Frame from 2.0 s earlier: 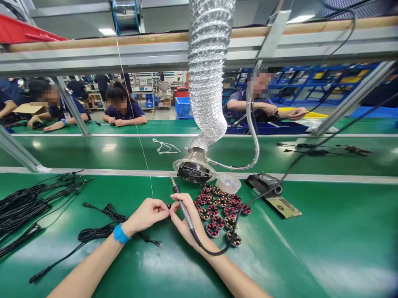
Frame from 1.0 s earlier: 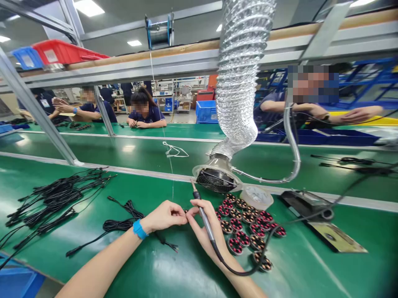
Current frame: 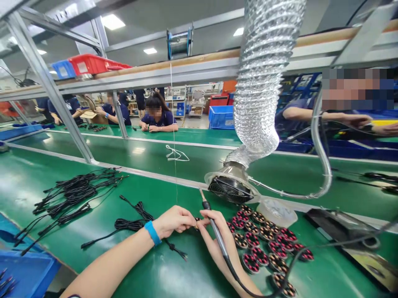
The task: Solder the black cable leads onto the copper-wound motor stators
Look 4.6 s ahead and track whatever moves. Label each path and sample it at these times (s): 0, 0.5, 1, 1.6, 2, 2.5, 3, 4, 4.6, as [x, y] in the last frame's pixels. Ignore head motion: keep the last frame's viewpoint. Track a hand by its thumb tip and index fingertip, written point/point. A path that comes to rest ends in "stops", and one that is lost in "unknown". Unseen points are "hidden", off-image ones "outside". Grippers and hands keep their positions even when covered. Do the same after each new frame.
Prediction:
grey soldering iron: [216, 230] [218, 229] [237, 229] [234, 232] [235, 232] [236, 232] [224, 227] [209, 217] [207, 221]
left hand: [199, 224]/[195, 227] [199, 224]/[196, 228] [196, 215]/[193, 219] stops
right hand: [201, 221]/[201, 215] [201, 221]/[203, 212] [226, 218]/[217, 214] [220, 220]/[212, 220] [221, 220]/[213, 220] [223, 220]/[214, 219] [212, 215]/[207, 210] [203, 213]/[199, 202] [201, 218]/[195, 204]

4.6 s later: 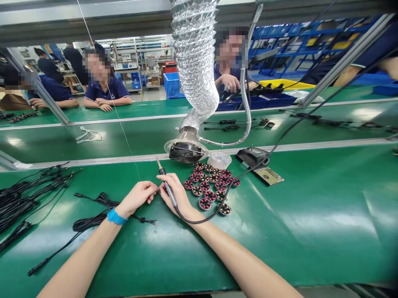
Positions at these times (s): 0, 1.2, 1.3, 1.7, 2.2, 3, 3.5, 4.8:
grey soldering iron: [169, 189] [191, 191] [191, 192] [188, 191] [192, 189] [174, 191] [171, 191] [176, 193]
right hand: [164, 188]/[156, 178] [180, 185]/[174, 189] [178, 186]/[173, 189] [177, 186]/[172, 190] [180, 183]/[175, 187] [168, 186]/[162, 179] [165, 188]/[158, 179] [167, 191]/[164, 180]

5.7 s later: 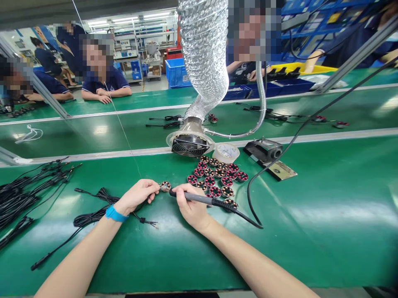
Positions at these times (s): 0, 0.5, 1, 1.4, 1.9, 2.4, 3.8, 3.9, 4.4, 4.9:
grey soldering iron: [193, 197] [195, 192] [174, 187] [175, 187] [176, 184] [170, 189] [188, 193] [190, 190] [193, 184] [205, 186]
copper-wound motor stator: [165, 186] [165, 186] [166, 185] [167, 185] [169, 183] [163, 183] [171, 165] stops
bundled black cable with leads: [90, 218] [91, 218] [89, 219] [91, 220] [92, 220] [107, 213] [106, 197] [110, 189] [111, 186] [111, 186]
thin solder wire: [116, 112] [117, 112] [117, 109] [120, 106] [117, 107] hidden [109, 89] stops
left hand: [163, 185]/[158, 194] [164, 185]/[159, 194] [164, 185]/[159, 194] [164, 184]/[157, 189] [164, 183]/[159, 185] [168, 186]/[161, 190] [115, 198]/[120, 187] [121, 190]/[126, 180] [140, 136]/[140, 141] [161, 164]/[158, 166]
right hand: [178, 187]/[173, 192] [181, 181]/[175, 184] [167, 192]/[163, 173] [169, 190]/[165, 173] [171, 189]/[167, 172] [168, 188]/[159, 175] [181, 182]/[175, 172] [183, 181]/[178, 170] [192, 180]/[185, 167] [195, 174]/[194, 162]

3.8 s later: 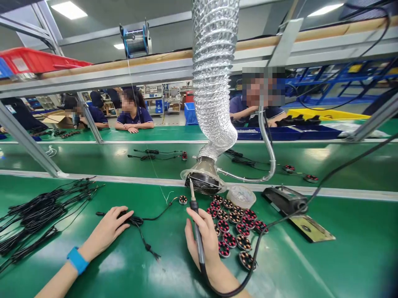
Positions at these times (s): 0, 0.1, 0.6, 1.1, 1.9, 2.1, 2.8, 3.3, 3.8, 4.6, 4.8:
grey soldering iron: [198, 233] [200, 230] [203, 224] [215, 230] [223, 240] [233, 250] [201, 241] [197, 237] stops
copper-wound motor stator: [223, 249] [223, 249] [223, 249] [223, 249] hidden hidden [189, 232] stops
bundled black cable with leads: [121, 220] [125, 213] [127, 210] stops
thin solder wire: [144, 137] [144, 137] [144, 137] [144, 137] [144, 137] [144, 137] [145, 149] [145, 149] [146, 153] [165, 146] [157, 145]
left hand: [128, 223]/[134, 212] [134, 216]/[140, 207] [158, 167]/[157, 170] [174, 197]/[171, 198] [199, 226]/[199, 219] [211, 231]/[204, 219] [177, 223]/[178, 229] [183, 230]/[180, 237] [184, 232]/[178, 236] [180, 230]/[182, 231] [181, 230]/[181, 234]
right hand: [192, 220]/[187, 208] [194, 219]/[190, 208] [202, 220]/[197, 205] [206, 215]/[205, 203] [219, 231]/[212, 217] [226, 236]/[219, 222] [194, 242]/[188, 221] [188, 238]/[185, 219] [186, 239]/[186, 219] stops

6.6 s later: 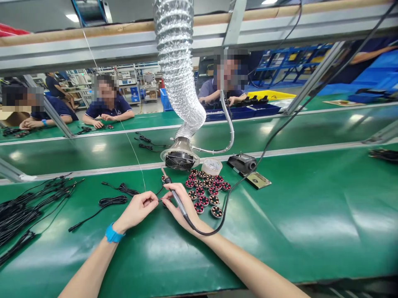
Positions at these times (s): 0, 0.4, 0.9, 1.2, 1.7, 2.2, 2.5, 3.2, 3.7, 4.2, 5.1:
grey soldering iron: [177, 198] [173, 198] [168, 206] [172, 201] [174, 204] [191, 195] [190, 199] [190, 199] [190, 199] [189, 198] [170, 202]
thin solder wire: [126, 132] [124, 131] [122, 129] [124, 132] [123, 135] [121, 138] [122, 139] [122, 140] [122, 140] [122, 140] [122, 137]
right hand: [166, 200]/[164, 187] [163, 198]/[162, 186] [161, 202]/[154, 193] [165, 200]/[160, 190] [166, 202]/[160, 192] [179, 190]/[174, 188] [178, 194]/[173, 198] [178, 194]/[173, 198] [178, 194]/[173, 198] [176, 192]/[171, 194] [164, 200]/[157, 190]

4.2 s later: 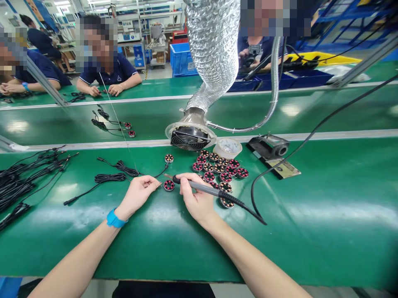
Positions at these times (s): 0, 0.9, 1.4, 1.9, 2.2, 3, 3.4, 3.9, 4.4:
grey soldering iron: [197, 186] [173, 188] [205, 186] [199, 193] [198, 193] [203, 191] [201, 190] [183, 188] [172, 189]
thin solder wire: [113, 106] [112, 101] [114, 105] [115, 107] [115, 108] [116, 109] [112, 99] [110, 94] [114, 95]
right hand: [182, 178]/[175, 179] [166, 184]/[158, 173] [188, 176]/[181, 179] [185, 183]/[178, 189] [183, 184]/[177, 190] [188, 181]/[180, 187] [188, 179]/[179, 186] [171, 181]/[165, 174] [167, 185]/[157, 174]

